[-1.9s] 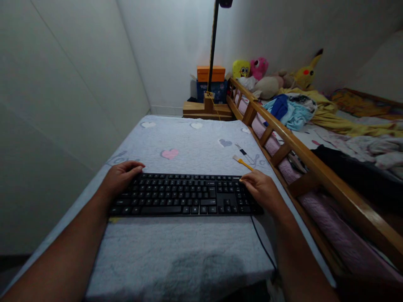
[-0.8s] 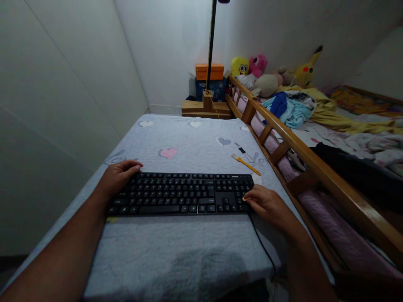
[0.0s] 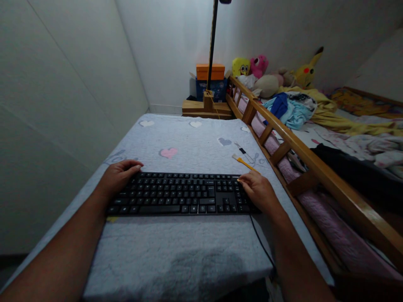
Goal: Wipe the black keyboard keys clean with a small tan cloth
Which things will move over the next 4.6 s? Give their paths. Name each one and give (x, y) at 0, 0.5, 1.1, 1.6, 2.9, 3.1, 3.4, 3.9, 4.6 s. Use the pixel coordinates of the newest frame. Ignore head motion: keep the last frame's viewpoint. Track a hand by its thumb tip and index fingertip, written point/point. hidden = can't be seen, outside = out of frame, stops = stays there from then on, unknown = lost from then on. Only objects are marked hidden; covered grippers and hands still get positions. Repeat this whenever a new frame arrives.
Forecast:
small tan cloth: (239, 180) (242, 191) (245, 203) (237, 184) (239, 203) (240, 206) (240, 207) (247, 207) (250, 188)
right hand: (242, 181)/(238, 182) (246, 192)/(241, 194) (248, 202)/(244, 206) (240, 184)/(236, 187) (242, 203)/(238, 206) (243, 206)/(239, 210) (244, 207)/(240, 211) (251, 207)/(247, 211) (254, 188)/(250, 191)

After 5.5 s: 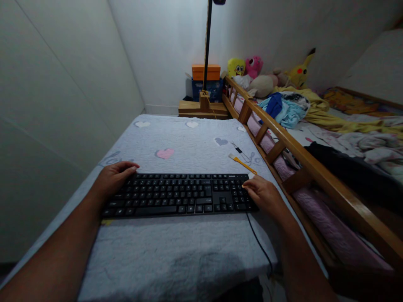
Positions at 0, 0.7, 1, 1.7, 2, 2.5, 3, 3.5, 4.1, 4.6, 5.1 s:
small tan cloth: (243, 186) (247, 200) (249, 206) (240, 179) (243, 187) (247, 200) (249, 194) (247, 181) (252, 195) (254, 199) (256, 209)
right hand: (246, 187)/(242, 188) (251, 202)/(246, 204) (253, 207)/(248, 211) (243, 180)/(240, 182) (247, 188)/(243, 189) (251, 201)/(246, 203) (252, 194)/(249, 196) (250, 183)/(245, 185) (256, 197)/(251, 199) (259, 202)/(253, 204) (262, 212)/(255, 214)

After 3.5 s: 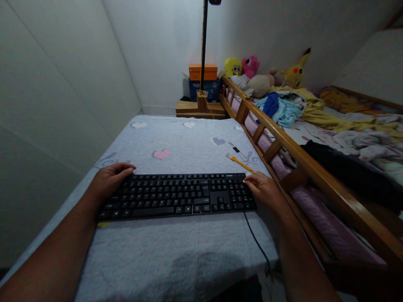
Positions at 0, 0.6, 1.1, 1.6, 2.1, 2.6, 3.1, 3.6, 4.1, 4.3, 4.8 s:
small tan cloth: (244, 180) (250, 194) (251, 198) (254, 207) (254, 205) (251, 198) (240, 196) (233, 196) (232, 192) (238, 195) (216, 196)
right hand: (247, 182)/(243, 184) (254, 196)/(249, 198) (256, 201)/(250, 203) (259, 210)/(253, 212) (257, 209)/(253, 207) (253, 200)/(251, 200) (244, 199)/(239, 199) (239, 198)/(234, 200) (237, 194)/(233, 195) (242, 196)/(236, 197) (221, 199)/(215, 200)

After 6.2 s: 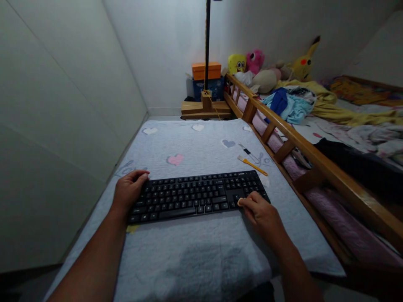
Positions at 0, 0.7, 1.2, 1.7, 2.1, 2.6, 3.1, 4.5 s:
small tan cloth: (239, 202) (238, 195) (238, 201) (246, 201) (245, 200) (226, 198) (218, 197) (217, 199)
right hand: (246, 205)/(238, 205) (243, 197)/(236, 198) (243, 203)/(236, 206) (250, 203)/(243, 204) (250, 203)/(243, 203) (229, 201)/(224, 203) (221, 200)/(217, 202) (223, 203)/(216, 203)

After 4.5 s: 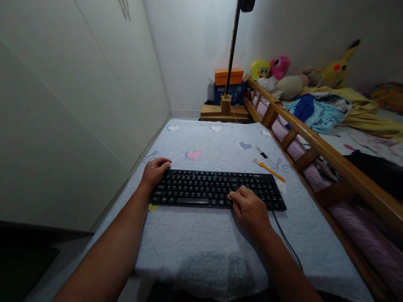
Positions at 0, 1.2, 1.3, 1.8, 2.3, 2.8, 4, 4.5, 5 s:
small tan cloth: (230, 195) (224, 206) (224, 206) (219, 214) (215, 214) (214, 216) (181, 204) (190, 233) (199, 200)
left hand: (170, 164)/(171, 163) (219, 212)/(224, 209) (220, 211)/(224, 205) (218, 206)/(221, 201) (212, 205)/(217, 200) (213, 201)/(218, 198) (180, 205)/(180, 205) (191, 235)/(192, 236) (199, 201)/(201, 202)
right hand: (236, 199)/(229, 199) (225, 201)/(226, 203) (225, 200)/(225, 202) (222, 202)/(222, 203) (217, 201)/(217, 205) (216, 203)/(209, 206) (282, 179)/(281, 180) (286, 181)/(285, 182) (292, 180)/(290, 180)

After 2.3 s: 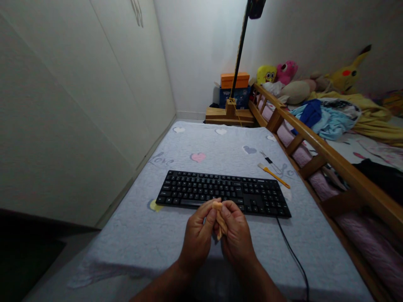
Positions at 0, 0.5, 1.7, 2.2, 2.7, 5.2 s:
small tan cloth: (220, 218) (219, 220) (186, 206) (194, 236) (204, 203) (168, 201)
left hand: (217, 209)/(222, 204) (218, 205)/(223, 202) (186, 207)/(185, 207) (195, 237)/(196, 238) (204, 204)/(205, 205) (169, 204)/(169, 203)
right hand: (222, 205)/(221, 209) (220, 207)/(213, 209) (287, 185)/(286, 187) (292, 188)/(291, 189) (298, 188)/(296, 187) (299, 189)/(298, 189)

